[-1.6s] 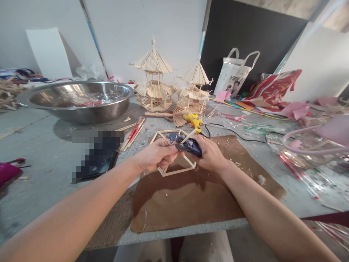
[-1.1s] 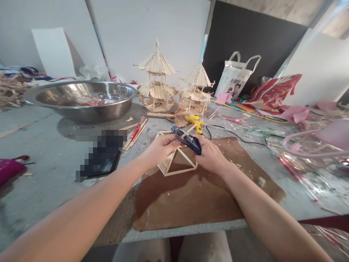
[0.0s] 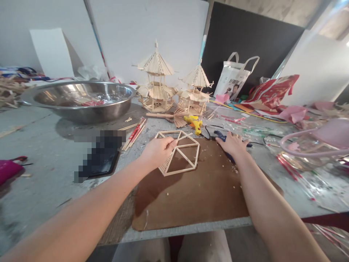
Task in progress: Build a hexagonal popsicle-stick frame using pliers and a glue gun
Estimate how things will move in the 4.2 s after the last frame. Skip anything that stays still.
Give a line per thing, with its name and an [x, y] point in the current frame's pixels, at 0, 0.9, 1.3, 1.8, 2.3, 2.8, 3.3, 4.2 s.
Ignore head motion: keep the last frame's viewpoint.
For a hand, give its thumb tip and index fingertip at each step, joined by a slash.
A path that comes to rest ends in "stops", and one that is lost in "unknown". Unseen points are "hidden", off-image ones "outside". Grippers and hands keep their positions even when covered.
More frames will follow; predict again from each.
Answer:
thin wooden stick: [177, 140] [183, 147] [186, 146] [183, 152] [184, 160] [185, 165] [186, 168] [185, 170]
left hand: [176, 144]/[172, 152] [181, 151]/[175, 155] [182, 147]/[179, 155] [185, 155]/[185, 154] [182, 165]/[177, 166] [182, 168]/[179, 169] [184, 170]/[179, 174] [183, 171]/[181, 172]
right hand: [217, 137]/[227, 133] [187, 151]/[187, 153] [202, 144]/[202, 149] [187, 152]/[184, 154] [191, 158]/[191, 160] [191, 160]/[189, 162] [193, 162]/[191, 164] [193, 167]/[190, 169]

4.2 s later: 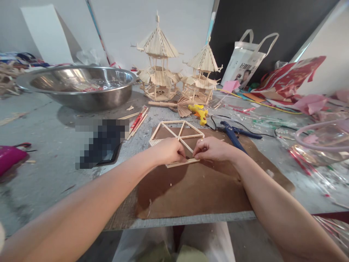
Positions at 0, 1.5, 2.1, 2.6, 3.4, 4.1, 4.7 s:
yellow glue gun: [199, 111] [198, 109] [202, 106] [213, 97] [216, 132] [210, 141] [210, 141]
thin wooden stick: [188, 160] [184, 155] [182, 153] [180, 149] [171, 128] stops
left hand: [186, 162]/[184, 162] [183, 156]/[181, 159] [179, 155]/[180, 157] [182, 150]/[180, 152] [173, 129]/[170, 129] stops
right hand: [197, 158]/[194, 159] [197, 117]/[202, 116] [204, 115]/[206, 110] [204, 107]/[209, 104] [207, 142]/[205, 139] [201, 152]/[196, 141] [201, 151]/[197, 142]

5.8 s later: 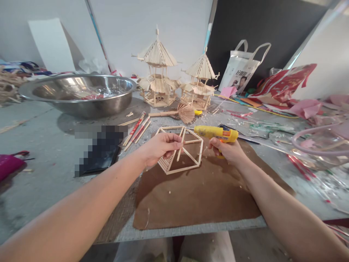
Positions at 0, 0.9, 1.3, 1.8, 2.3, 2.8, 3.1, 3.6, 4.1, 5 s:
yellow glue gun: [218, 134] [219, 134] [218, 135] [226, 130] [222, 133] [216, 146] [205, 152] [202, 152] stops
thin wooden stick: [181, 145] [181, 145] [180, 144] [185, 155] [187, 163] [182, 152] stops
left hand: [185, 146]/[182, 145] [185, 147]/[182, 146] [183, 145]/[182, 144] [181, 158]/[183, 159] [183, 166]/[185, 168] [181, 156]/[182, 158] stops
right hand: [210, 138]/[212, 145] [211, 139]/[214, 145] [210, 140]/[214, 146] [221, 133]/[220, 139] [215, 137]/[216, 143] [215, 151]/[215, 153] [204, 159]/[203, 159] [200, 159]/[202, 161] stops

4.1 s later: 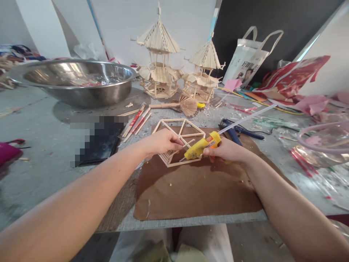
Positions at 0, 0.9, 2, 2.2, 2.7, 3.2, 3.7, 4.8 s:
yellow glue gun: [204, 146] [203, 146] [208, 145] [208, 144] [221, 137] [222, 132] [216, 130] [215, 130]
thin wooden stick: [184, 146] [184, 146] [184, 146] [184, 146] [185, 149] [185, 157] stops
left hand: [183, 149]/[184, 150] [183, 150]/[185, 150] [183, 150]/[184, 151] [184, 151]/[184, 152] [182, 153]/[183, 154] [183, 159]/[184, 160] [185, 160]/[186, 162] [185, 161]/[187, 165]
right hand: [201, 152]/[202, 153] [201, 153]/[203, 155] [205, 152]/[208, 154] [207, 152]/[209, 155] [220, 143]/[221, 148] [221, 134]/[220, 141] [215, 131]/[214, 143] [213, 127]/[209, 140]

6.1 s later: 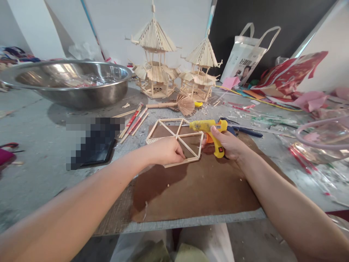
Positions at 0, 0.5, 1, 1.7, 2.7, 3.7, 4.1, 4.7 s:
left hand: [182, 161]/[185, 164] [181, 169]/[181, 164] [182, 159]/[181, 164] [183, 161]/[181, 165] [172, 163]/[176, 166] [173, 162]/[173, 163] [171, 166]/[159, 161] [171, 167]/[159, 162]

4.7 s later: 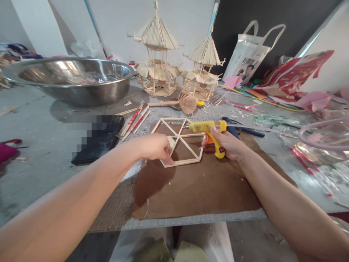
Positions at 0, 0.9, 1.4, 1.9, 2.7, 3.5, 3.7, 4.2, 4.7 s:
yellow glue gun: [211, 129] [211, 128] [211, 128] [212, 129] [225, 108] [201, 107] [197, 106] stops
left hand: [173, 165]/[160, 160] [174, 163]/[161, 161] [176, 162]/[162, 161] [177, 161]/[163, 161] [172, 136]/[173, 137] [160, 127]/[166, 126] [165, 125]/[168, 122] [179, 130]/[182, 118] [180, 140]/[188, 127]
right hand: [209, 127]/[206, 139] [208, 127]/[206, 139] [208, 127]/[206, 139] [209, 127]/[206, 138] [220, 106]/[217, 115] unknown

